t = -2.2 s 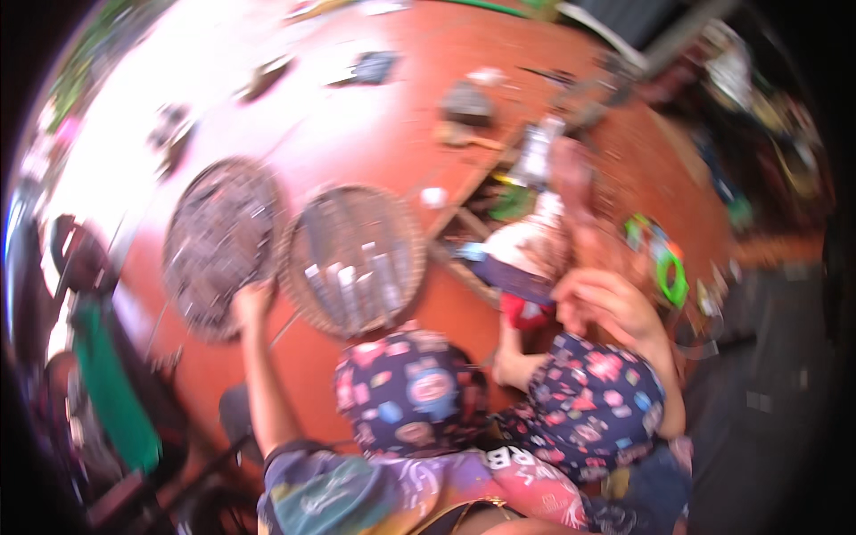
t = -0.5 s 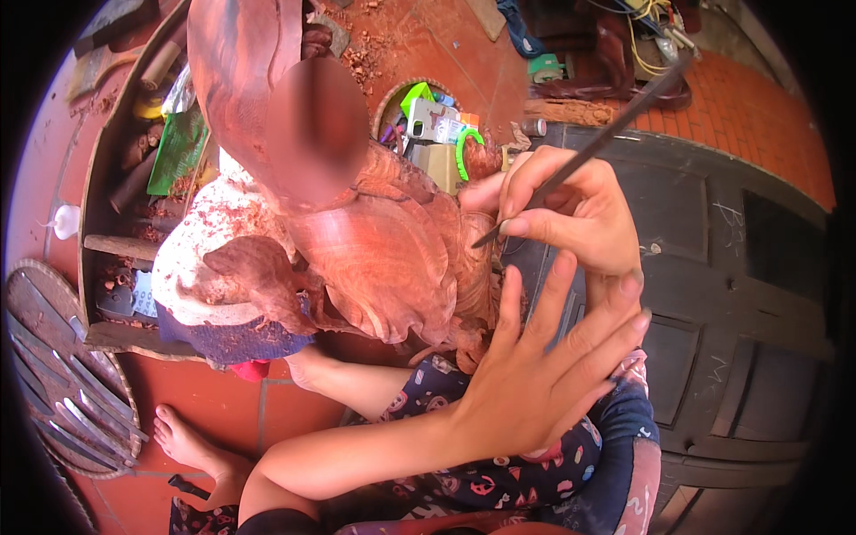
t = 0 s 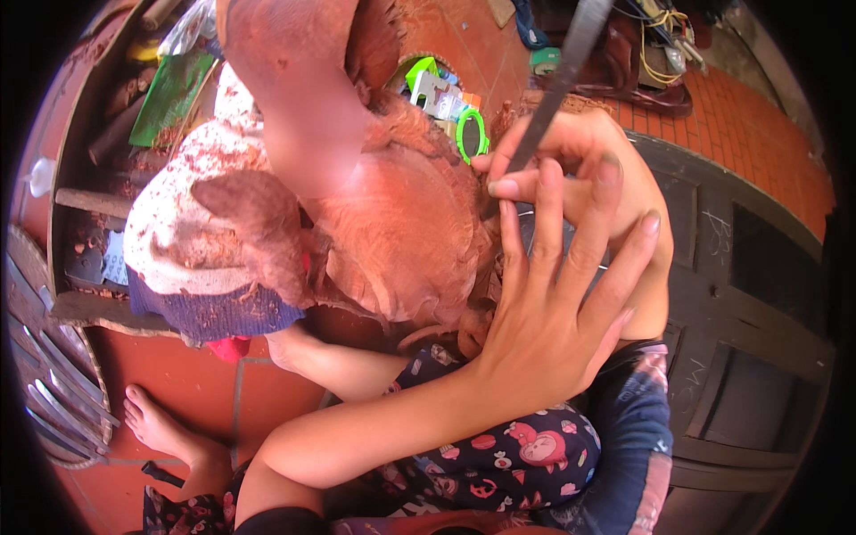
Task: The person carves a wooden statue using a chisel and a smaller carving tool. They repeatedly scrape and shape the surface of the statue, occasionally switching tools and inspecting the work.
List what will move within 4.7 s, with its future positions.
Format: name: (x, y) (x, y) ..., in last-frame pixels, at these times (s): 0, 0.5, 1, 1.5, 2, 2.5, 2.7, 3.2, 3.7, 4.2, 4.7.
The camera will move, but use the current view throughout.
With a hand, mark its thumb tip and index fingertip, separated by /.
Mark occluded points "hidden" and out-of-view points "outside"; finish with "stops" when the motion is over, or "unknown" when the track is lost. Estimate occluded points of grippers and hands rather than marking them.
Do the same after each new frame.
long narrow steel scraper blade: (548, 100) (537, 86) (539, 73) (541, 77) (535, 69) (600, 91) (624, 110) (535, 87) (618, 128) (533, 61) (541, 70)
left hand: (622, 313)/(655, 223) (626, 301)/(661, 208) (624, 306)/(662, 223) (623, 308)/(660, 224) (618, 302)/(654, 226) (621, 314)/(660, 238) (611, 334)/(652, 263) (600, 318)/(634, 243) (533, 172)/(524, 107) (486, 216)/(473, 194) (490, 205)/(477, 176)
right hand: (513, 189)/(518, 179) (506, 180)/(506, 169) (504, 191)/(508, 172) (498, 188)/(513, 169) (498, 193)/(508, 169) (521, 184)/(521, 162) (529, 214)/(529, 189) (508, 217)/(508, 202) (583, 196)/(578, 176) (503, 197)/(499, 179) outside/(501, 5)

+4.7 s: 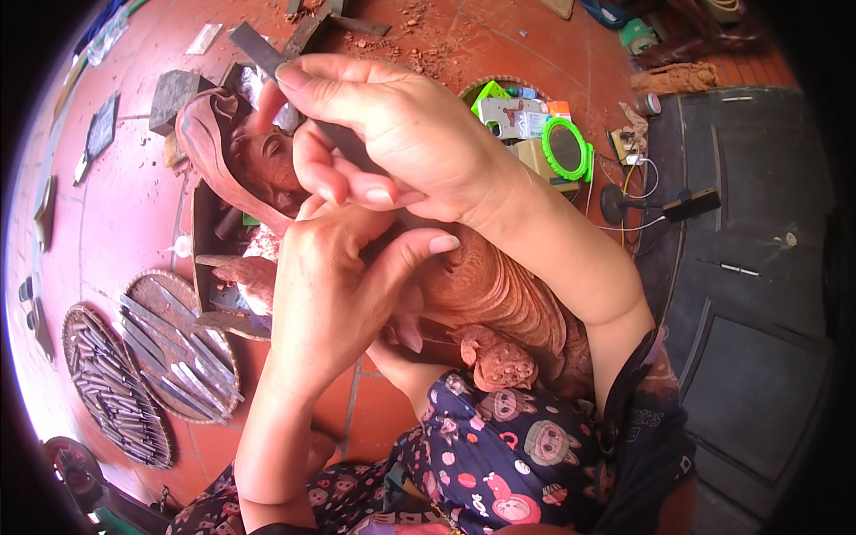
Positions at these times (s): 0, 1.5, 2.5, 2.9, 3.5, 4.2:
long narrow steel scraper blade: (334, 131) (337, 148) (339, 139) (359, 143) (588, 179) (597, 183)
left hand: (436, 236)/(422, 213) (428, 239)/(425, 239) (428, 228)/(425, 227) (427, 222)/(419, 216) (567, 468)/(619, 401) (595, 409)/(628, 309)
right hand: (282, 78)/(251, 148) (284, 106)/(291, 156) (288, 103)/(302, 158) (305, 73)/(308, 131) (553, 209)/(531, 211) (493, 249)/(496, 234)

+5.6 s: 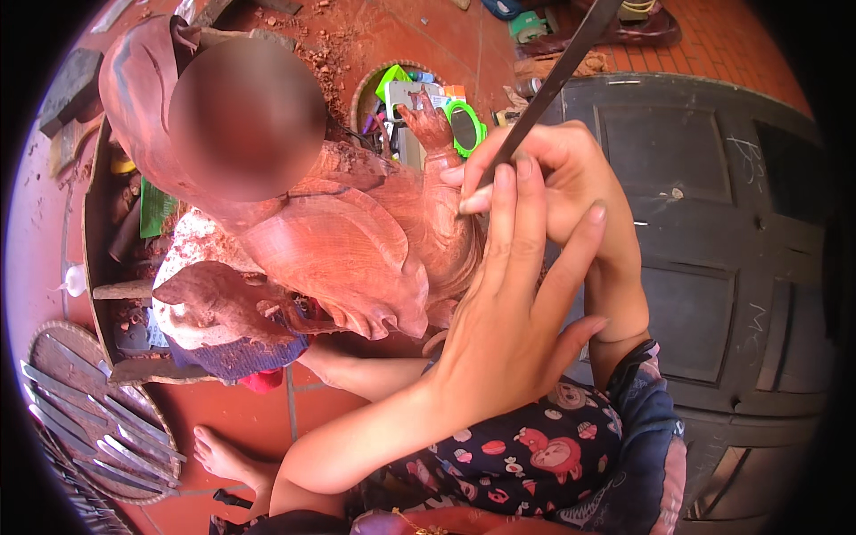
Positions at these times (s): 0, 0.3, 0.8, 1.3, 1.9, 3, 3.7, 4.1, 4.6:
long narrow steel scraper blade: (542, 102) (546, 95) (522, 80) (517, 52) (473, 34) (365, 134) (493, 94) (453, 87) (446, 80)
left hand: (585, 328)/(598, 216) (591, 325)/(601, 208) (600, 317)/(606, 197) (615, 306)/(604, 177) (441, 252)/(404, 190) (385, 197)/(356, 167) (576, 379)/(600, 317) (584, 273)/(611, 180) (581, 263)/(603, 169)
right hand: (471, 207)/(472, 183) (470, 200)/(471, 174) (468, 197)/(466, 181) (462, 184)/(455, 162) (470, 169)/(455, 149) (428, 179)/(415, 172) (466, 189)/(462, 163) (450, 186)/(444, 169) (451, 181)/(440, 164)

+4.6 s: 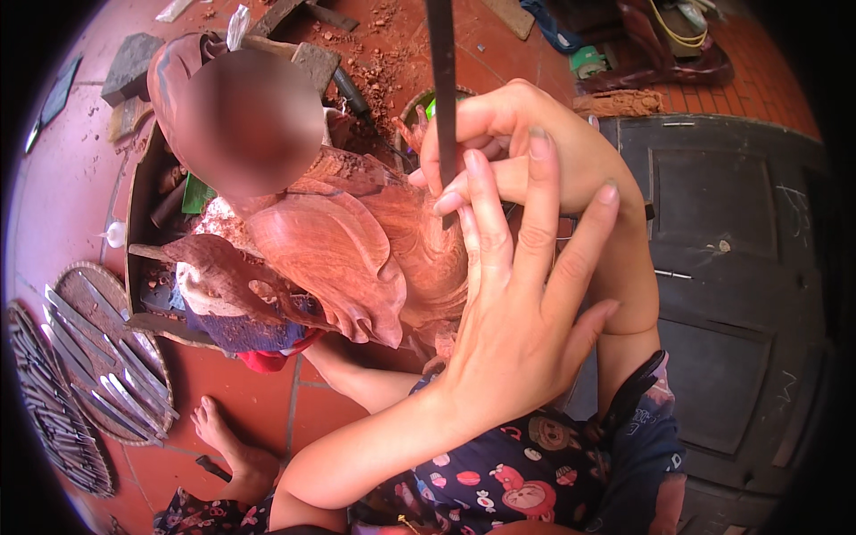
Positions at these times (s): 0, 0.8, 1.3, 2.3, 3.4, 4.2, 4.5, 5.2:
long narrow steel scraper blade: (444, 94) (460, 73) (605, 134) (603, 262) (506, 118) (484, 105) (469, 107) (504, 106)
left hand: (588, 300)/(608, 189) (579, 322)/(607, 216) (528, 362)/(507, 290) (507, 392)/(494, 376) (579, 346)/(608, 235) (588, 326)/(598, 203) (590, 325)/(612, 206) (600, 325)/(624, 206)
right hand: (444, 194)/(438, 177) (441, 178)/(440, 162) (637, 184)/(626, 88) (544, 363)/(506, 356) (454, 213)/(458, 202) (450, 208)/(452, 188) (446, 205)/(453, 187) (459, 194)/(462, 177)

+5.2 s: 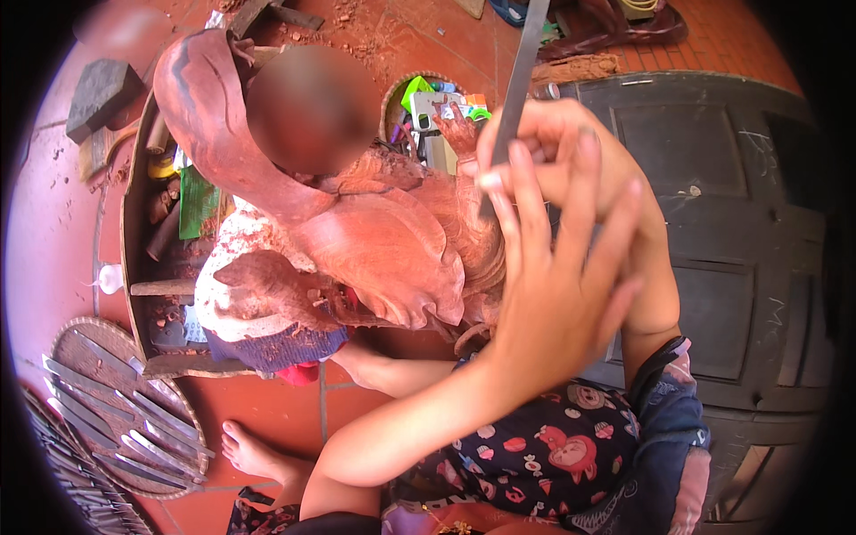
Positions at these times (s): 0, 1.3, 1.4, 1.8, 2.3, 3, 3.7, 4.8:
long narrow steel scraper blade: (515, 96) (608, 109) (603, 114) (582, 130) (627, 110) (54, 381) (75, 352) (75, 352)
dark round-tipped scraper blade: hidden hidden hidden hidden hidden (115, 485) (119, 460) (144, 290)
right hand: (490, 178)/(486, 162) (610, 139)/(581, 119) (603, 147)/(575, 128) (581, 188)/(558, 180) (604, 221)/(596, 218) (529, 250)/(504, 230) (531, 241)/(511, 228) (558, 134)/(562, 101)

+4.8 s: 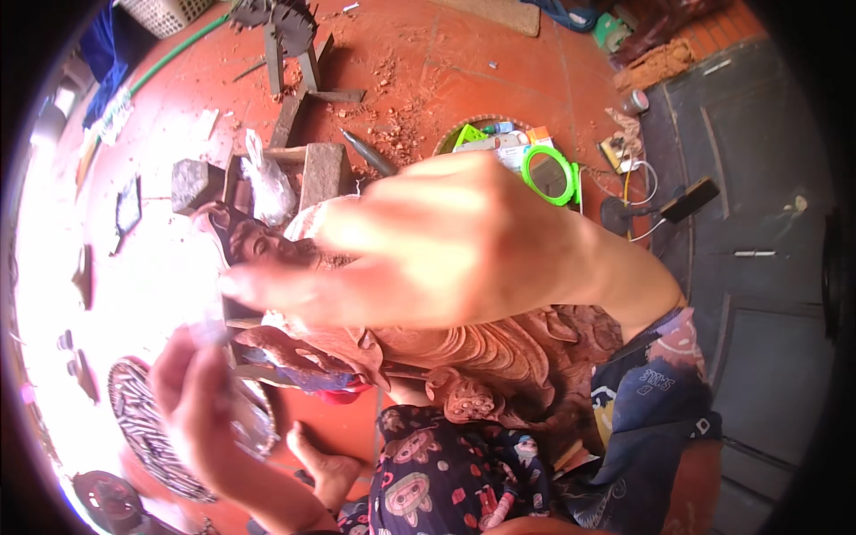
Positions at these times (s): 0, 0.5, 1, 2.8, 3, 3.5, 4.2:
dark round-tipped scraper blade: (207, 334) (246, 196) hidden hidden (126, 350) (234, 425) (239, 419)
left hand: (200, 342)/(213, 334) (359, 262)/(352, 256) (373, 274)/(352, 256) (357, 278)/(352, 265) (164, 361)/(161, 342) (244, 435)/(239, 439) (204, 391)/(200, 395)
right hand: (361, 259)/(339, 235) (271, 232)/(303, 243) (219, 315)/(270, 328) (212, 255)/(227, 267) (370, 199)/(320, 135) (465, 269)/(465, 203) (464, 268)/(466, 201)

